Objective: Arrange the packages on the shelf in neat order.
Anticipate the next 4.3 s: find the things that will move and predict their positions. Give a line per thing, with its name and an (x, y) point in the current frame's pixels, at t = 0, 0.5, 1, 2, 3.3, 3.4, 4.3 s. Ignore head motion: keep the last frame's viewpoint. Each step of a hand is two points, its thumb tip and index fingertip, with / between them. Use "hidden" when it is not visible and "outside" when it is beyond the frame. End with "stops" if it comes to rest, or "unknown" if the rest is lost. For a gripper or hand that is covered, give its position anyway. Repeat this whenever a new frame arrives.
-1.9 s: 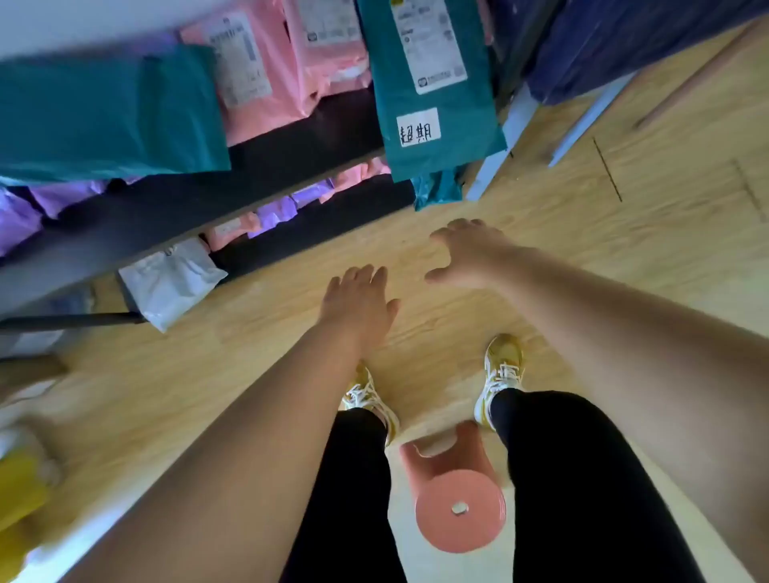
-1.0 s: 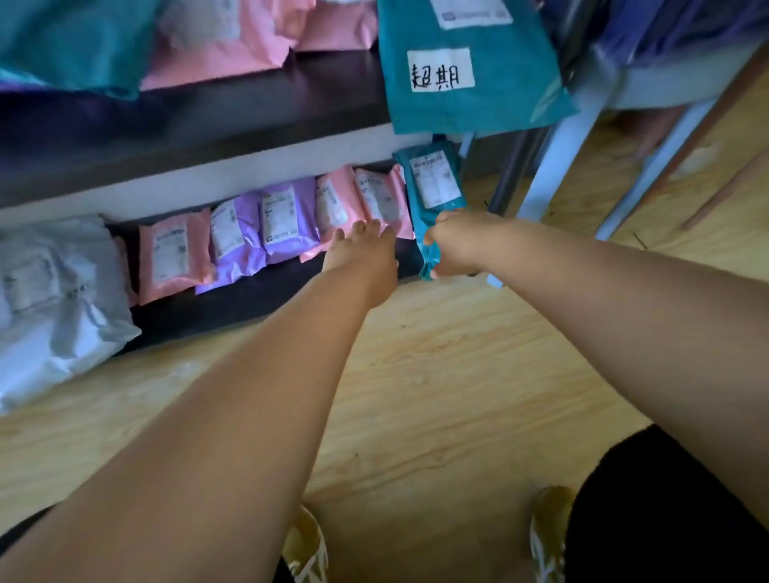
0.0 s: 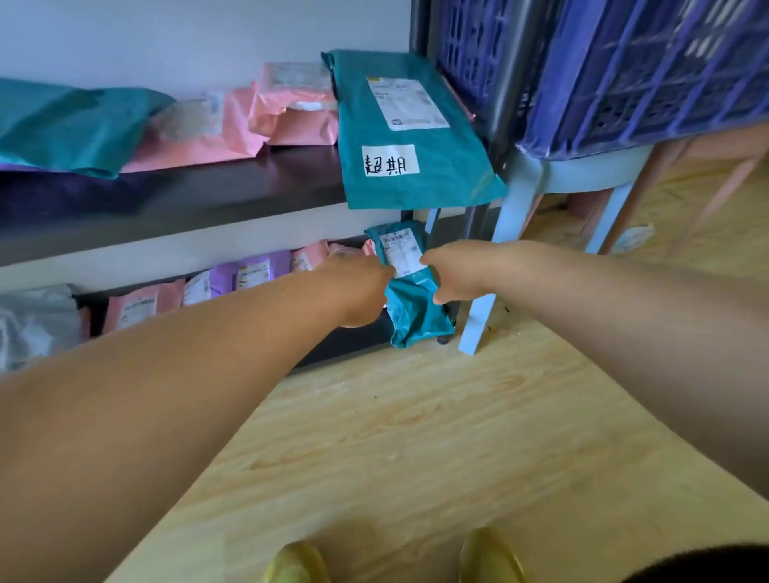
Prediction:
small teal package: (408, 279) (406, 280) (406, 285) (355, 301) (404, 287) (407, 286) (408, 276)
pink package with narrow label: (348, 250) (348, 250) (348, 250) (348, 250) (348, 250) (348, 250) (343, 274)
left hand: (383, 287)/(389, 275) (388, 285)/(385, 283) (392, 294)/(390, 298) (346, 310)/(347, 307) (354, 304)/(356, 292) (353, 303)/(358, 290) (326, 322)/(337, 296)
right hand: (434, 296)/(427, 265) (416, 280)/(416, 268) (415, 281)/(418, 286) (366, 319)/(364, 309) unknown

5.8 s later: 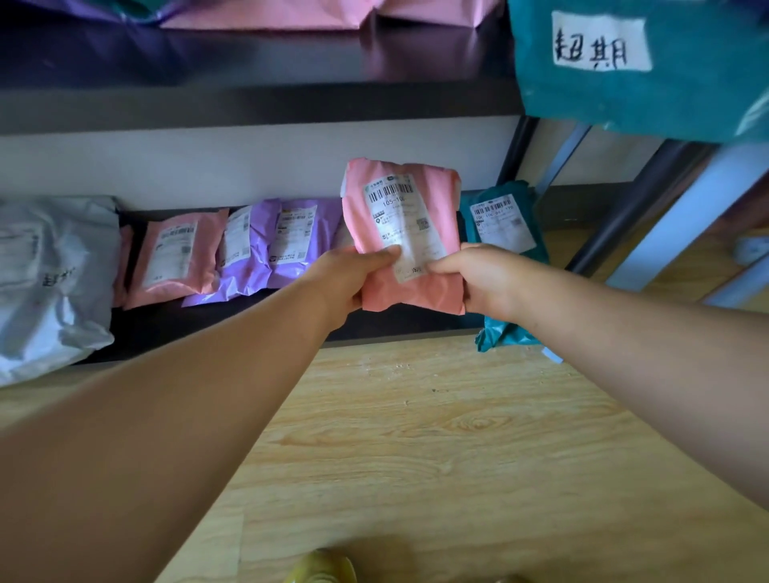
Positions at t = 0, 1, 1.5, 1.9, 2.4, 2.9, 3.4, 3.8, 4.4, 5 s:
pink package with narrow label: (405, 236) (417, 236) (427, 234) (427, 238) (440, 228) stops
pink package with orange writing: (364, 237) (364, 237) (364, 237) (364, 237) (364, 237) (359, 242) (385, 224) (368, 227) (370, 234) (390, 231)
left hand: (401, 255)/(392, 256) (388, 267)/(376, 259) (355, 272)/(360, 247) (342, 279)/(350, 255) (324, 284)/(338, 256) (320, 291)/(330, 261) (331, 255)/(325, 238) (356, 248)/(343, 250) (354, 253)/(344, 251) (343, 255)/(339, 248)
right hand: (423, 272)/(421, 262) (435, 267)/(440, 258) (446, 256)/(460, 245) (460, 254)/(468, 216) (380, 244)/(385, 241) (361, 267)/(366, 265) (408, 270)/(404, 245) (402, 258)/(400, 254) (387, 258)/(391, 259) (407, 251)/(415, 241)

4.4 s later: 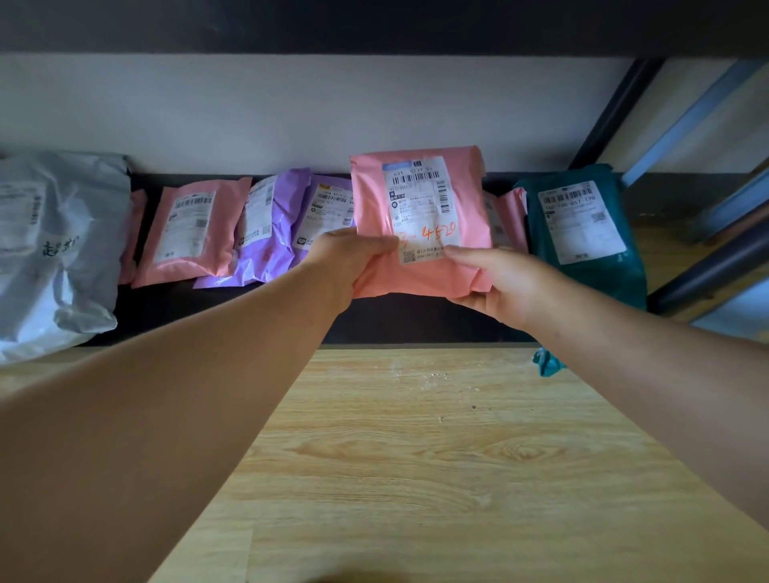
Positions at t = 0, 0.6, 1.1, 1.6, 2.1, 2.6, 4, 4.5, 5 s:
pink package with orange writing: (421, 222) (443, 220) (432, 231) (416, 220) stops
flat purple package: (327, 213) (327, 213) (327, 213) (327, 213) (328, 225) (339, 221) (316, 228) (348, 239) (371, 228)
left hand: (398, 245)/(385, 240) (384, 246)/(379, 236) (352, 248)/(365, 236) (307, 247)/(318, 220) (294, 282)/(310, 247) (292, 254)/(302, 224) (310, 266)/(299, 263) (300, 271)/(295, 269) (278, 273)/(282, 256)
right hand: (439, 255)/(441, 254) (461, 245)/(470, 233) (463, 245)/(479, 234) (396, 216)/(394, 198) (337, 251)/(351, 249) (345, 242)/(360, 235) (340, 276)/(343, 249) (360, 268)/(367, 253) (375, 248)/(393, 231)

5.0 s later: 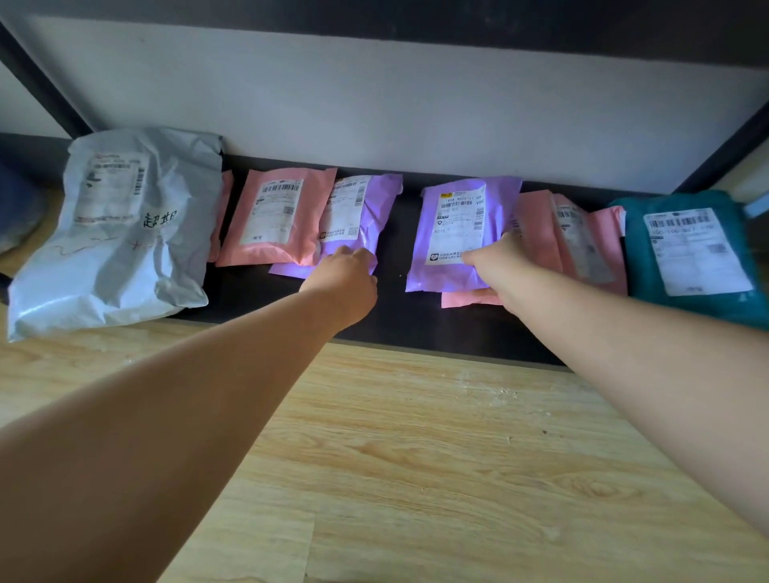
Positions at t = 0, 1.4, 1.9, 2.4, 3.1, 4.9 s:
purple package with red writing: (353, 219) (352, 224) (388, 207) (363, 253) (366, 269) (392, 229)
left hand: (367, 270)/(368, 253) (298, 280)/(324, 240) (318, 243)/(317, 224) (342, 243)/(333, 247) (341, 262)/(336, 263) (297, 255)/(308, 258)
right hand: (464, 256)/(482, 239) (357, 248)/(354, 236) (416, 233)/(413, 220) (404, 283)/(393, 270) (386, 267)/(385, 257) (429, 214)/(427, 209)

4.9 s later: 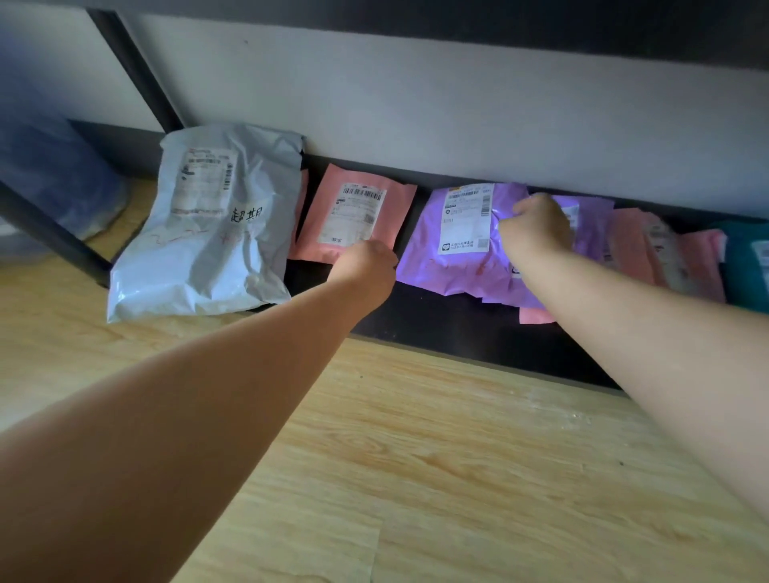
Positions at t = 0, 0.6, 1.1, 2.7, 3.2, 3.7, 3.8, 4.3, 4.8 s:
purple package with red writing: (466, 238) (474, 220) stops
salmon pink package: (353, 215) (346, 217) (354, 218) (392, 242) (375, 239) (361, 221) (362, 221) (366, 226) (324, 218)
left hand: (381, 259)/(388, 262) (323, 258)/(328, 229) (334, 261)/(340, 246) (378, 260)/(368, 260) (346, 260)/(320, 242) (357, 265)/(354, 258) (351, 271)/(351, 255) (321, 246)/(325, 214) (184, 244)/(183, 212)
right hand: (516, 226)/(512, 220) (375, 239)/(381, 238) (350, 237)/(368, 241) (412, 294)/(418, 279) (387, 260)/(396, 248) (388, 252)/(412, 234) (387, 249)/(417, 224) (412, 224)/(407, 206) (273, 185)/(296, 168)

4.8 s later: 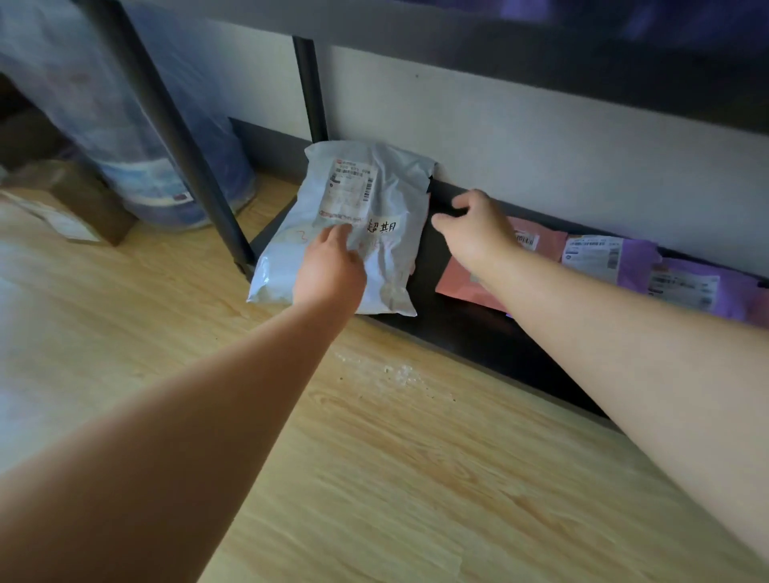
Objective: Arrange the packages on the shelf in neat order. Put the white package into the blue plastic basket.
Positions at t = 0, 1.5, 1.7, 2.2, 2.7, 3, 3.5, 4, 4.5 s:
large white package: (351, 228) (374, 229) (410, 253) (469, 293) (516, 315) (545, 308) (531, 332) (515, 308) (528, 308)
left hand: (345, 247)/(344, 218) (314, 218)/(310, 258) (369, 233)/(370, 273) (425, 296)/(427, 290) (460, 318)/(467, 309) (483, 282)/(498, 268) (467, 270)/(478, 275) (438, 251)/(476, 254) (440, 262)/(488, 275)
right hand: (437, 210)/(454, 196) (404, 279)/(399, 263) (444, 319)/(438, 300) (556, 286)/(525, 295) (623, 322)/(598, 315) (669, 327)/(626, 310) (678, 272)/(630, 274) (672, 350)/(592, 341) (637, 430)/(596, 380)

